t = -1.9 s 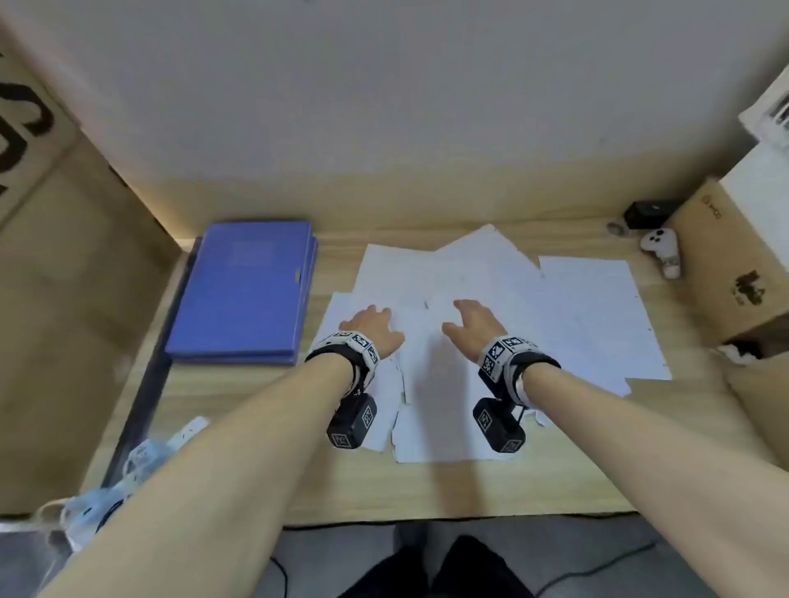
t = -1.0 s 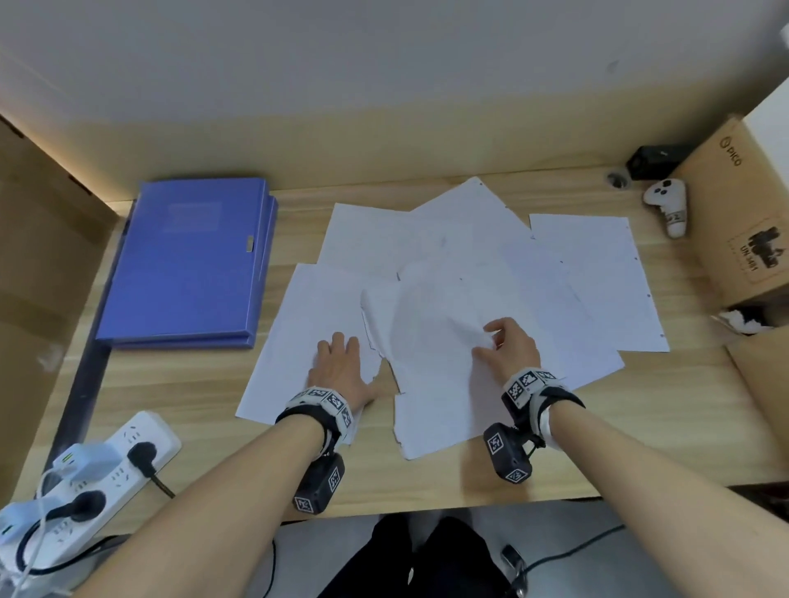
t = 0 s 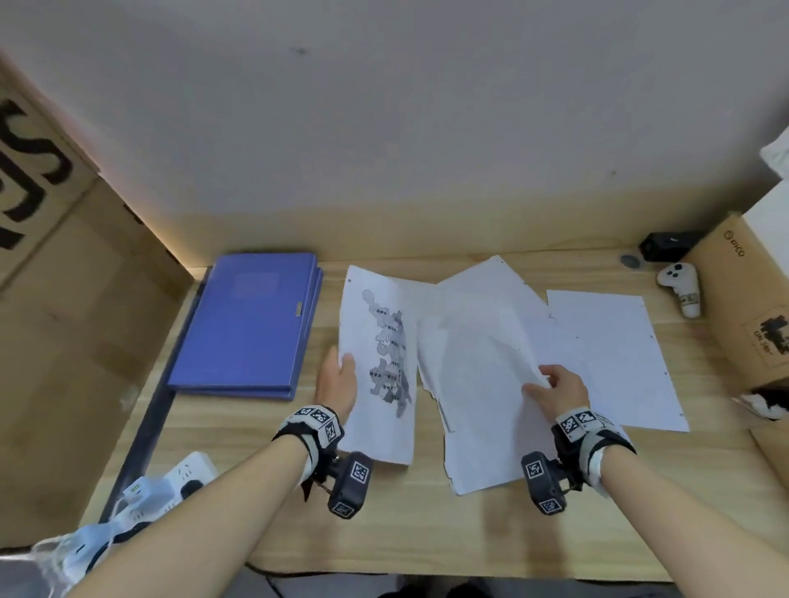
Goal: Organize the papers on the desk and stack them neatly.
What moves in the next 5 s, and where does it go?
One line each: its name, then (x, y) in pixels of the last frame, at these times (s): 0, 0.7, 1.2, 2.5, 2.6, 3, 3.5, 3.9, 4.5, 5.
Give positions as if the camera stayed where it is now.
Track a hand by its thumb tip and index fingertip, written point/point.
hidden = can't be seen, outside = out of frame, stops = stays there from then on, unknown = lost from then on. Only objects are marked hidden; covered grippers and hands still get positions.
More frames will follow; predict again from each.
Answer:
paper sheet with grey map: (380, 364) (365, 413) (331, 422) (326, 427) (326, 423) hidden hidden hidden hidden hidden
paper sheets with printed table: (483, 395) (431, 385) (399, 423) (389, 428) (395, 428) (420, 432) (415, 423) stops
white paper sheet with small form: (419, 296) (419, 296) (419, 296) (419, 296) (419, 296) (419, 296) (422, 315) (438, 325) (482, 317) (486, 337)
white paper sheet with dense text: (496, 290) (496, 290) (496, 290) (496, 290) (496, 290) (496, 290) (496, 290) (496, 290) (505, 353) (491, 339)
white paper with torn edge: (561, 351) (561, 351) (561, 351) (561, 351) (561, 351) (561, 351) (547, 389) (541, 383) (606, 354) (600, 355)
paper with bold Chinese heading: (616, 358) (616, 358) (616, 358) (616, 358) (616, 358) (616, 358) (616, 358) (616, 358) (621, 301) (618, 306)
left hand: (347, 354)/(357, 347) (332, 416)/(331, 403) (350, 438)/(338, 438) (341, 441)/(334, 442) (334, 444)/(332, 444) (351, 417)/(335, 392) (433, 334)/(433, 321) (444, 314)/(451, 281) (517, 296)/(518, 286) (513, 315)/(519, 295)
right hand: (527, 387)/(535, 374) (389, 398)/(408, 396) (389, 427)/(403, 430) (425, 400)/(438, 425) (436, 398)/(447, 421) (472, 415)/(482, 413) (560, 363)/(574, 356) (570, 374)/(583, 372) (654, 348)/(652, 346) (632, 360)/(650, 362)

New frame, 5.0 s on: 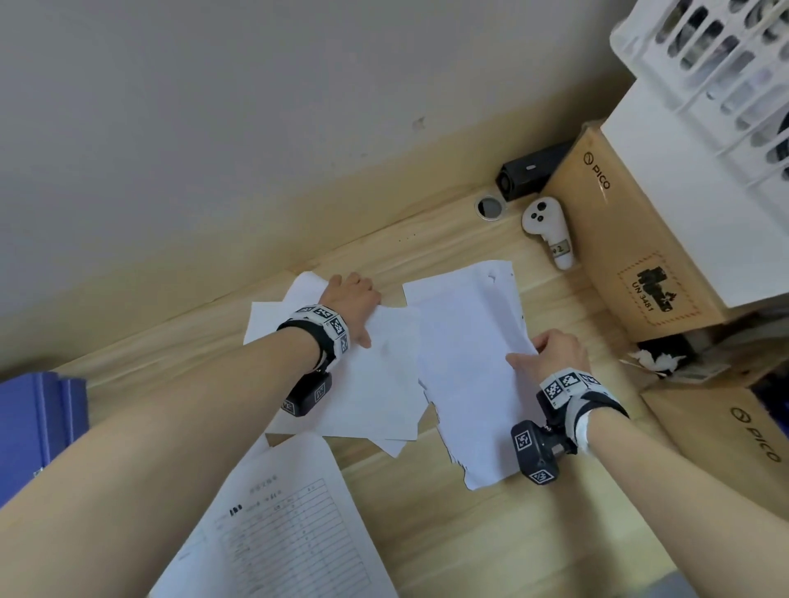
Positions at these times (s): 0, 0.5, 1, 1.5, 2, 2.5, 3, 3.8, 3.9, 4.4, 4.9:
white paper sheet with small form: (345, 376) (337, 270) (308, 350) (296, 368) (296, 368) (296, 368) (296, 368) (296, 368) (296, 368) (296, 368) (310, 347)
white paper sheet with dense text: (357, 364) (375, 256) (389, 360) (333, 395) (326, 415) (326, 415) (331, 406) (321, 404) (315, 406) hidden hidden
white paper with torn edge: (475, 376) (475, 378) (527, 354) (447, 371) (450, 325) (459, 332) (450, 498) (458, 334) (448, 329) hidden hidden
paper with bold Chinese heading: (487, 277) (486, 278) (444, 325) (399, 374) (407, 394) (410, 391) (436, 371) (421, 404) (414, 404) (405, 378) (404, 367)
left hand: (365, 344)/(368, 306) (326, 283)/(335, 278) (373, 421)/(380, 422) (325, 458)/(328, 462) (308, 477)/(318, 459) (350, 487)/(356, 482) (378, 460)/(377, 469) (379, 474)/(388, 485) (382, 479)/(394, 482) (282, 421)/(296, 437) (278, 382)/(261, 366)
right hand: (512, 357)/(532, 353) (532, 372)/(531, 363) (555, 342)/(576, 305) (385, 429)/(385, 425) (427, 376)/(448, 346) (442, 382)/(468, 368) (488, 382)/(497, 388) (462, 386)/(469, 381) (444, 385)/(448, 349) (419, 345)/(416, 319) (409, 335)/(408, 301)

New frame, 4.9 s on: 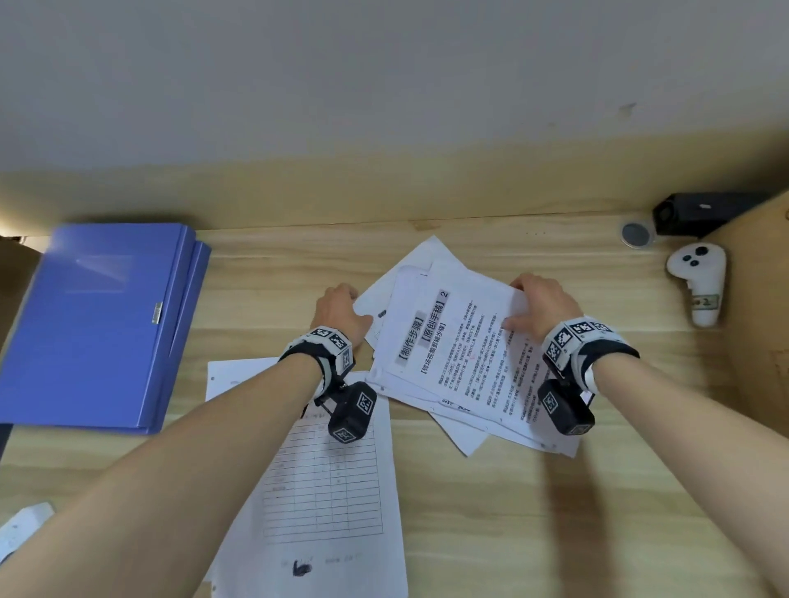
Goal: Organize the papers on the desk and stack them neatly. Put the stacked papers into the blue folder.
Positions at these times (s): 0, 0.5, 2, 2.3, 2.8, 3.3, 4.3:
paper sheets with printed table: (314, 487) (314, 487) (314, 487) (254, 482) (246, 480) hidden hidden
white paper sheet with small form: (407, 296) (417, 354) hidden hidden hidden hidden hidden
paper with bold Chinese heading: (481, 355) (488, 325) (385, 452) (357, 472) (328, 481) (328, 477) (298, 405)
left hand: (366, 316)/(355, 297) (370, 311)/(373, 313) (262, 484)/(273, 466) (219, 504)/(209, 466) (226, 507)/(232, 485) (276, 484)/(275, 458) (235, 438)/(239, 408)
right hand: (505, 324)/(515, 292) (532, 311)/(541, 301) (423, 457)/(440, 441) (380, 482)/(406, 462) (367, 481)/(384, 462) (353, 484)/(372, 458) (333, 414)/(341, 388)

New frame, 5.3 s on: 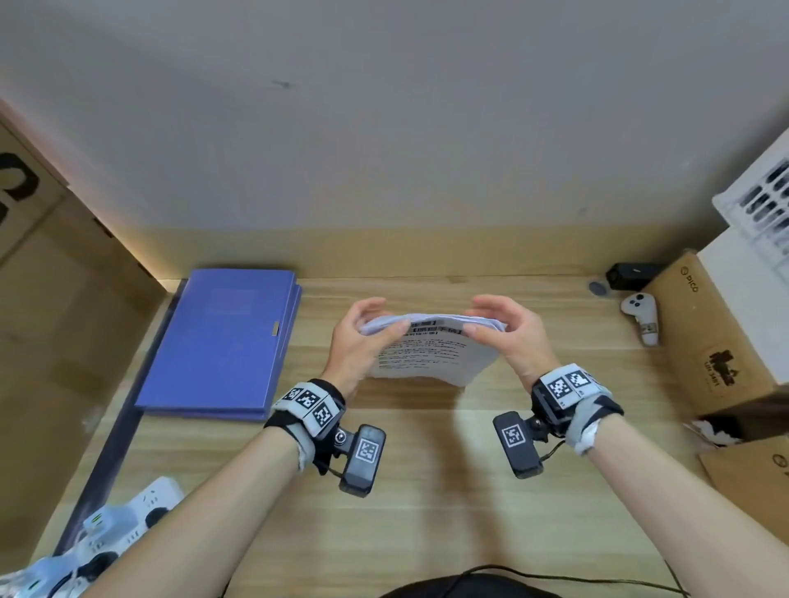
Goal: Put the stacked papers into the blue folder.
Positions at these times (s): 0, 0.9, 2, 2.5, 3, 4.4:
paper with bold Chinese heading: (432, 348) (442, 331) (470, 357) (481, 398) (479, 413) (482, 412)
left hand: (404, 324)/(388, 304) (400, 281)/(404, 296) (441, 343)/(444, 330) (438, 380)/(435, 373) (433, 396)/(431, 388) (181, 346)/(162, 335)
right hand: (466, 328)/(473, 303) (497, 281)/(474, 298) (495, 341)/(497, 331) (499, 351)/(506, 354) (504, 364)/(507, 355) (270, 350)/(271, 342)

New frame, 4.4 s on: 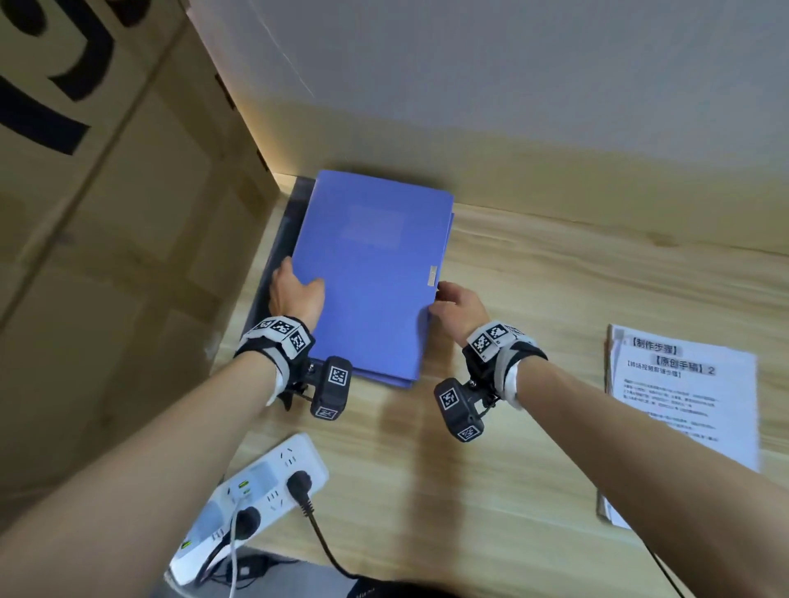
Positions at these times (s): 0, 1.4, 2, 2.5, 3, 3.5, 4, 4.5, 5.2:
paper with bold Chinese heading: (681, 419) (681, 419) (681, 419) (681, 419) (681, 419) (681, 419) (681, 419) (677, 437) (714, 416)
blue box folder: (367, 274) (505, 357) (491, 355) (505, 362) (487, 356) (471, 350) (483, 352) (449, 342) (449, 342)
left hand: (316, 279)/(287, 257) (532, 406)/(515, 367) (616, 410)/(555, 406) (637, 404)/(593, 395) (467, 355)/(485, 309) (399, 390)/(397, 338) (501, 348)/(485, 332) (667, 469)/(657, 455) (702, 424)/(663, 403)
right hand: (430, 309)/(423, 292) (641, 406)/(630, 399) (656, 424)/(645, 420) (654, 403)/(647, 401) (583, 390)/(564, 372) (592, 408)/(579, 369) (677, 410)/(671, 383) (755, 463)/(767, 449) outside

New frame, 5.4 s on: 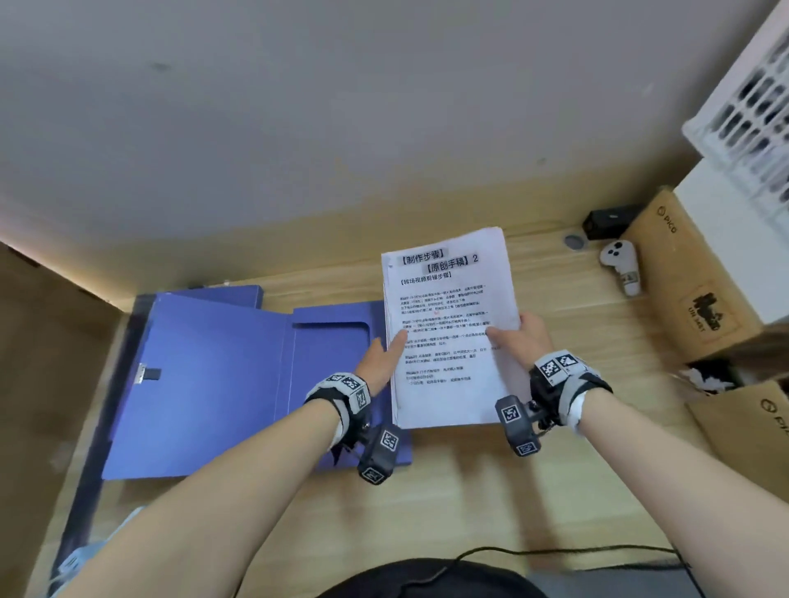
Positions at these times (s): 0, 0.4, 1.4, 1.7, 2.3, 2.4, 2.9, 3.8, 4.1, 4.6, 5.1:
paper with bold Chinese heading: (451, 328) (366, 336) (234, 380) (291, 377) (316, 373) (316, 373) (318, 372) (323, 373) (320, 377) (330, 375) (330, 375)
blue box folder: (302, 385) (302, 385) (338, 388) (310, 390) (320, 393) (321, 394) (318, 392) (320, 391) (320, 390) (322, 382) (337, 375)
left hand: (411, 327)/(391, 342) (336, 350)/(341, 349) (207, 385)/(211, 390) (265, 393)/(270, 395) (288, 384)/(290, 376) (291, 386)/(294, 378) (299, 357)/(287, 339) (320, 405)/(317, 399) (315, 416)/(318, 407) (199, 403)/(164, 374) (209, 357)/(202, 332)
right hand: (488, 333)/(494, 321) (395, 339)/(399, 327) (378, 376)/(382, 344) (381, 376)/(381, 342) (373, 377)/(365, 355) (369, 378)/(367, 368) (368, 377)/(366, 353) (372, 376)/(377, 343) (381, 386)/(384, 351) (383, 374)/(384, 340) (407, 369)/(414, 355)

